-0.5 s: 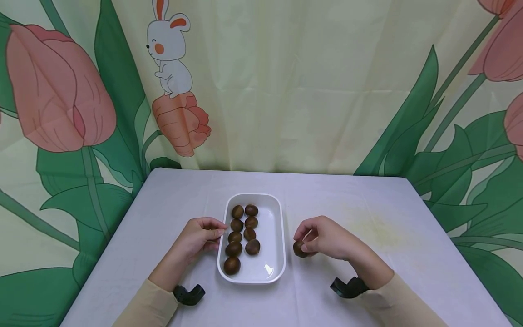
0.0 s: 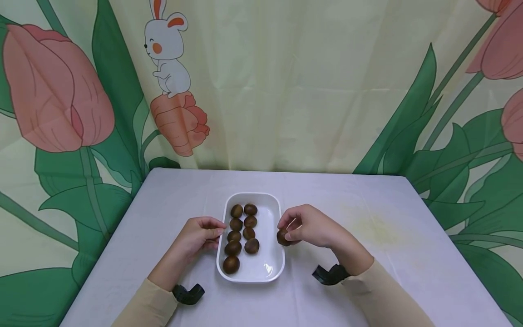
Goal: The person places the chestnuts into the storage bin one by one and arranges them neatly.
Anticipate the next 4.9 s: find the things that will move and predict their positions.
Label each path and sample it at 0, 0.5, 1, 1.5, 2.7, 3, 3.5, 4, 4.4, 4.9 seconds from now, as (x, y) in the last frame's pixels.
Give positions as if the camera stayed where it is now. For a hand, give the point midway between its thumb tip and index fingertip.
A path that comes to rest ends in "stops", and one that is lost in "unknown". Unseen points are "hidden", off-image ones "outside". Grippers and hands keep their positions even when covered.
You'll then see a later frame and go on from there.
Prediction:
brown chestnut: (284, 237) (264, 233) (255, 237) (252, 250) (254, 256) (252, 257) (248, 262) stops
right hand: (285, 235) (266, 232) (253, 237) (253, 251) (253, 258) (252, 259) (253, 259) (256, 248) (259, 241) (270, 233)

